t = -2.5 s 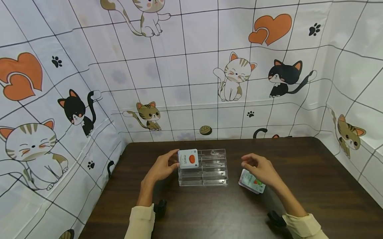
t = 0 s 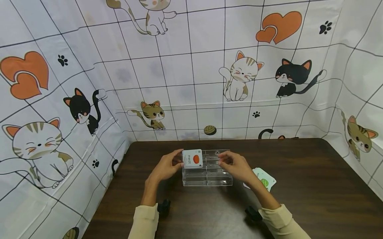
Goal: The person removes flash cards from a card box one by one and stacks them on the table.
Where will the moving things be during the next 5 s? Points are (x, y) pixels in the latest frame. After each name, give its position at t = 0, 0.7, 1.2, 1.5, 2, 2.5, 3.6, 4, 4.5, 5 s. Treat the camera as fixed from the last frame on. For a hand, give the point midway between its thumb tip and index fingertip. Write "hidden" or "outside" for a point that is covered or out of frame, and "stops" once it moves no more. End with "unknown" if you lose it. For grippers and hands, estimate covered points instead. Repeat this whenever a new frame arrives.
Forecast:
white flash card with red meat picture: (193, 159) (193, 159) (193, 159) (193, 159) (193, 159) (193, 159) (193, 158) (193, 159) (194, 157) (196, 152)
right hand: (220, 161) (214, 159) (208, 158) (206, 156) (205, 153) (203, 150) (201, 149) (200, 150) (201, 149) (204, 144)

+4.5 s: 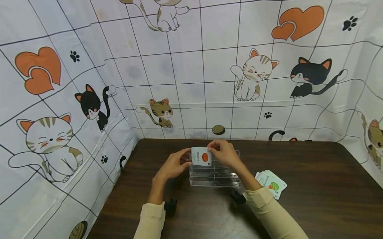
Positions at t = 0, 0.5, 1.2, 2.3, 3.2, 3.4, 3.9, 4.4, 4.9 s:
white flash card with red meat picture: (202, 157) (204, 151) (211, 152) (226, 155) (236, 157) (239, 158) (246, 162) (251, 163) (256, 165)
right hand: (210, 149) (213, 144) (221, 144) (235, 146) (247, 149) (250, 150) (257, 154) (263, 156) (268, 158)

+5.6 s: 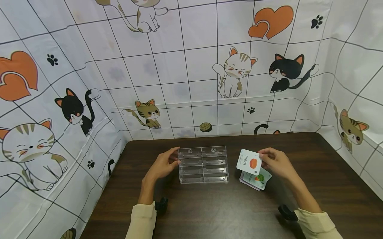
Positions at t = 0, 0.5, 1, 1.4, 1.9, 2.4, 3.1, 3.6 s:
white flash card with red meat picture: (250, 162) (252, 163) (253, 166) (255, 168) (257, 170) (255, 173) stops
right hand: (261, 155) (263, 156) (264, 158) (267, 160) (268, 163) (265, 166) stops

